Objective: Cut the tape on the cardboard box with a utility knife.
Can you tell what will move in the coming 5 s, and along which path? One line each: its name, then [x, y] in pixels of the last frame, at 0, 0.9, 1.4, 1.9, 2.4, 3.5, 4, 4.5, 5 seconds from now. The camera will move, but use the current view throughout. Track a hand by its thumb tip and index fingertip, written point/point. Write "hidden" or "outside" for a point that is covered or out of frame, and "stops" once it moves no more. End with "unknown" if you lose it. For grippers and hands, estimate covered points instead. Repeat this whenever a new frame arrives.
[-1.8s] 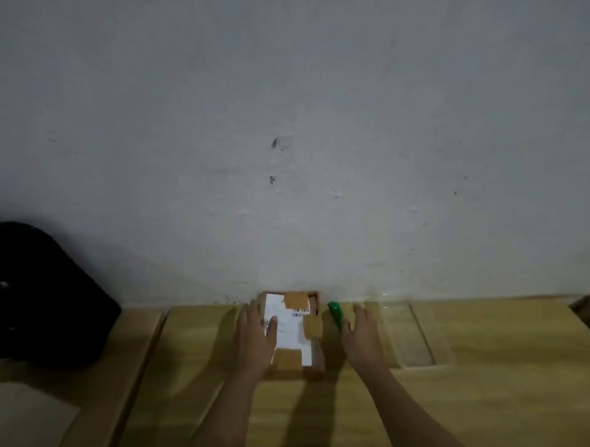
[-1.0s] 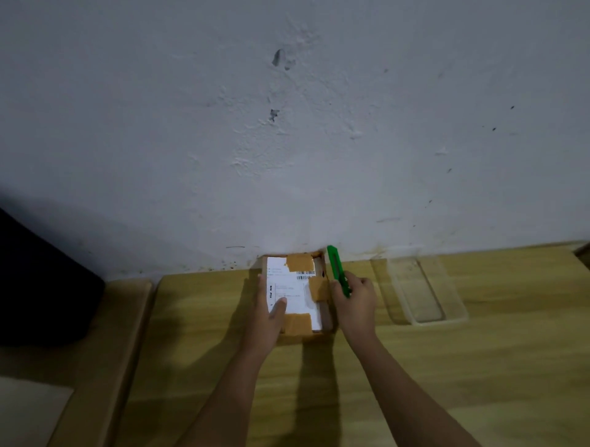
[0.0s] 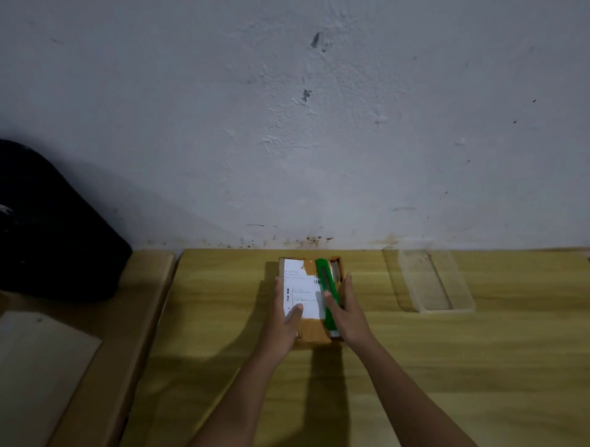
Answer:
small cardboard box: [311, 299] [349, 432] [335, 411] [333, 407] [332, 406] [356, 411] [359, 404] [396, 395] [394, 394]
green utility knife: [328, 291] [386, 383] [393, 372] [397, 382] [405, 392] [432, 393] [436, 387] [467, 388] [445, 380]
left hand: [303, 304]/[281, 275] outside/[289, 443] [281, 380]/[257, 356] [301, 401]/[268, 372] [298, 401]/[269, 373] [338, 413]/[304, 366] [338, 397]/[310, 363] [421, 442]/[357, 375] [417, 439]/[355, 377]
right hand: [325, 290]/[350, 271] [387, 401]/[389, 358] [399, 392]/[395, 350] [398, 393]/[390, 361] [408, 399]/[394, 370] [433, 408]/[429, 377] [439, 401]/[433, 371] [471, 398]/[461, 369] [454, 391]/[437, 372]

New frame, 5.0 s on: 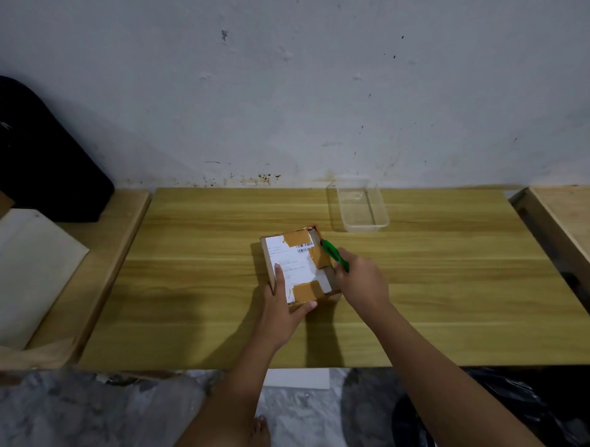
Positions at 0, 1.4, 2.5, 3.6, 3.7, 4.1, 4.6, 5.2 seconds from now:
small cardboard box: [299, 267] [303, 266] [287, 271] stops
green utility knife: [336, 255] [346, 243] [338, 260] [344, 289] [349, 284] [337, 265] [331, 261] [337, 285]
left hand: [315, 298]/[275, 260] [287, 248]/[272, 221] [291, 295]/[249, 263] [294, 296]/[248, 267] stops
right hand: [341, 262]/[334, 254] [342, 243]/[344, 226] [341, 264]/[338, 248] [351, 303]/[346, 288] [357, 301]/[352, 285] [342, 278]/[336, 270] [336, 275]/[333, 274] [343, 299]/[342, 294]

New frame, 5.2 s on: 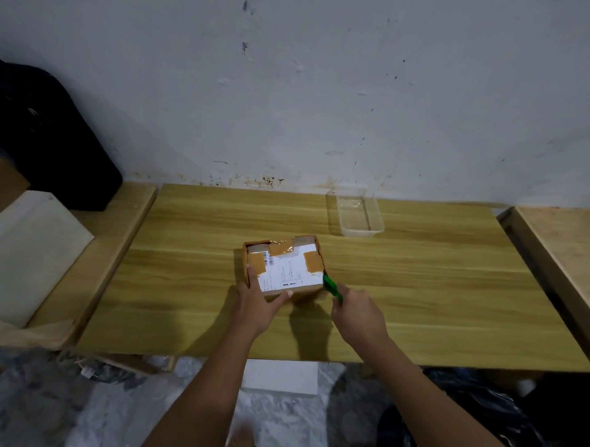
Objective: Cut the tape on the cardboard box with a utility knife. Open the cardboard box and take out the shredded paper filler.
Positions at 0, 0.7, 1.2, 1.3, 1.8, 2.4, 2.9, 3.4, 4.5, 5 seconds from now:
small cardboard box: [285, 267] [286, 268] [272, 253] [267, 251] [268, 234] [267, 234] [265, 231] [263, 259] [280, 264] [282, 252]
green utility knife: [332, 287] [344, 268] [334, 242] [325, 233] [308, 208] [307, 202] [305, 197] stops
left hand: [291, 289]/[248, 262] [291, 286]/[245, 286] [238, 241]/[222, 232] [234, 226]/[220, 222] [254, 203]/[250, 195] [256, 204]/[253, 195] [250, 212]/[243, 197] [233, 264]/[217, 253] [246, 271]/[243, 258] [247, 269]/[243, 253]
right hand: [339, 293]/[337, 290] [344, 275]/[348, 259] [336, 250]/[339, 235] [326, 240]/[329, 228] [310, 210]/[316, 204] [308, 207]/[315, 206] [288, 197]/[284, 199] [310, 250]/[306, 250] [306, 270]/[305, 271] [300, 184]/[297, 180]

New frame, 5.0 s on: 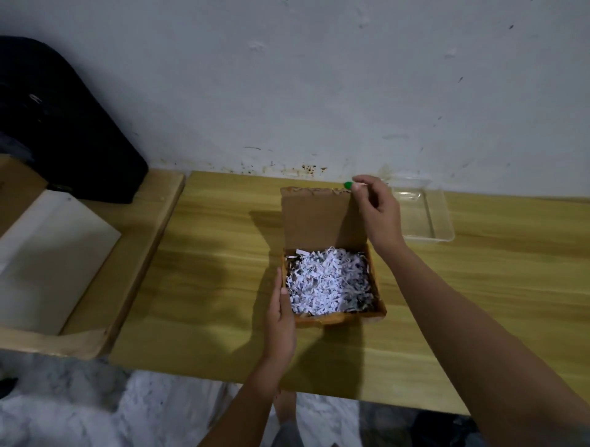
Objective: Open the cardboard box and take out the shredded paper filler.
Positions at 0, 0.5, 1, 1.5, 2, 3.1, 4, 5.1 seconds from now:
white shredded paper filler: [329, 281] [329, 281] [342, 295] [334, 282] [333, 280] [494, 291] [501, 328] [489, 324]
left hand: [286, 288]/[281, 266] [285, 285]/[283, 265] [320, 297]/[311, 260] [322, 307]/[324, 262] [325, 292]/[324, 264] [474, 313]/[475, 267] [480, 331]/[478, 282] [294, 252]/[297, 252]
right hand: [355, 186]/[351, 180] [360, 231]/[384, 198] [349, 284]/[350, 248] [329, 307]/[333, 257] [327, 285]/[332, 263] [477, 314]/[472, 268] [512, 351]/[517, 294] [331, 290]/[323, 268]

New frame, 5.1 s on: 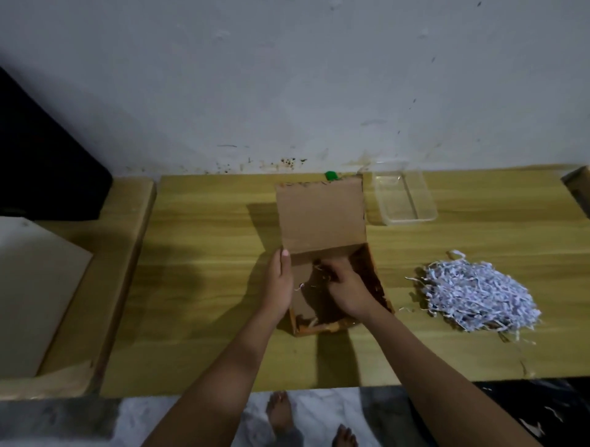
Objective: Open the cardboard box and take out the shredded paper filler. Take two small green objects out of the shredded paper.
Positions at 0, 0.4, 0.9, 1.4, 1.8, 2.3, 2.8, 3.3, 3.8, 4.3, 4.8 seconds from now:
white shredded paper filler: [478, 295] [478, 295] [478, 295] [478, 295] [478, 295] [478, 295] [479, 293] [473, 274] [470, 261] [417, 249] [418, 251]
mint green item in blister pack: hidden hidden hidden hidden hidden hidden hidden [490, 308] [490, 308] [490, 308] [477, 305]
left hand: [286, 251]/[288, 250] [286, 249]/[287, 246] [286, 247]/[291, 248] [285, 250]/[300, 248] [286, 248]/[296, 243] [279, 239]/[271, 231] [479, 316]/[471, 263] [469, 263]/[442, 240] [452, 246]/[447, 224] [416, 255]/[413, 244] [428, 263]/[416, 242]
right hand: [328, 283]/[316, 262] [330, 287]/[314, 285] [321, 284]/[308, 276] [300, 284]/[292, 266] [294, 279]/[286, 275] [327, 265]/[324, 266] [495, 291]/[495, 262] [508, 257]/[502, 244] [518, 267]/[513, 255] [541, 291]/[533, 283] [487, 325]/[485, 290]

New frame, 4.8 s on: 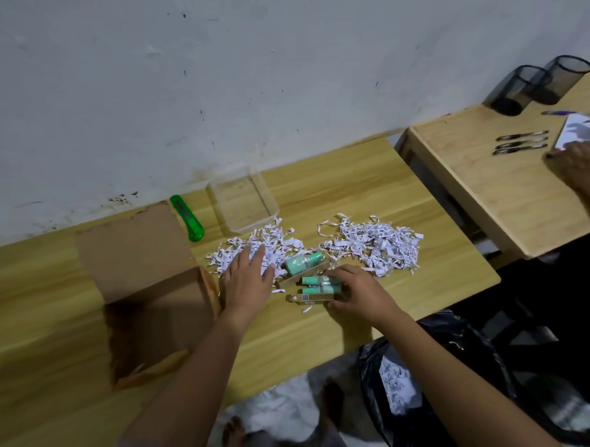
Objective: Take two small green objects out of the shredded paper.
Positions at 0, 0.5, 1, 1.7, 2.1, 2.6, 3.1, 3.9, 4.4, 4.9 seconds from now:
white shredded paper filler: [261, 253] [261, 253] [261, 253] [261, 253] [261, 253] [261, 253] [261, 253] [261, 253] [281, 254] [309, 264]
mint green item in blister pack: [316, 288] [340, 278] [321, 195] [291, 186] stops
mint green item in blister pack: [303, 265] [303, 265] [303, 265] [303, 265] [300, 266] [318, 246] [319, 177] [316, 181] stops
left hand: [270, 262]/[260, 243] [275, 261]/[267, 243] [269, 258]/[257, 247] [266, 254]/[250, 242] [266, 256]/[250, 246] [266, 256]/[249, 242] [266, 255]/[251, 245] [268, 256]/[250, 242] [288, 262]/[268, 244] [301, 280]/[302, 265]
right hand: [329, 304]/[325, 270] [351, 295]/[349, 263] [323, 208]/[331, 190] [306, 211]/[305, 208] [310, 275]/[302, 252] [326, 259]/[324, 234] [318, 181]/[328, 172] [339, 203]/[335, 200] [339, 229]/[344, 216] [330, 277]/[335, 263]

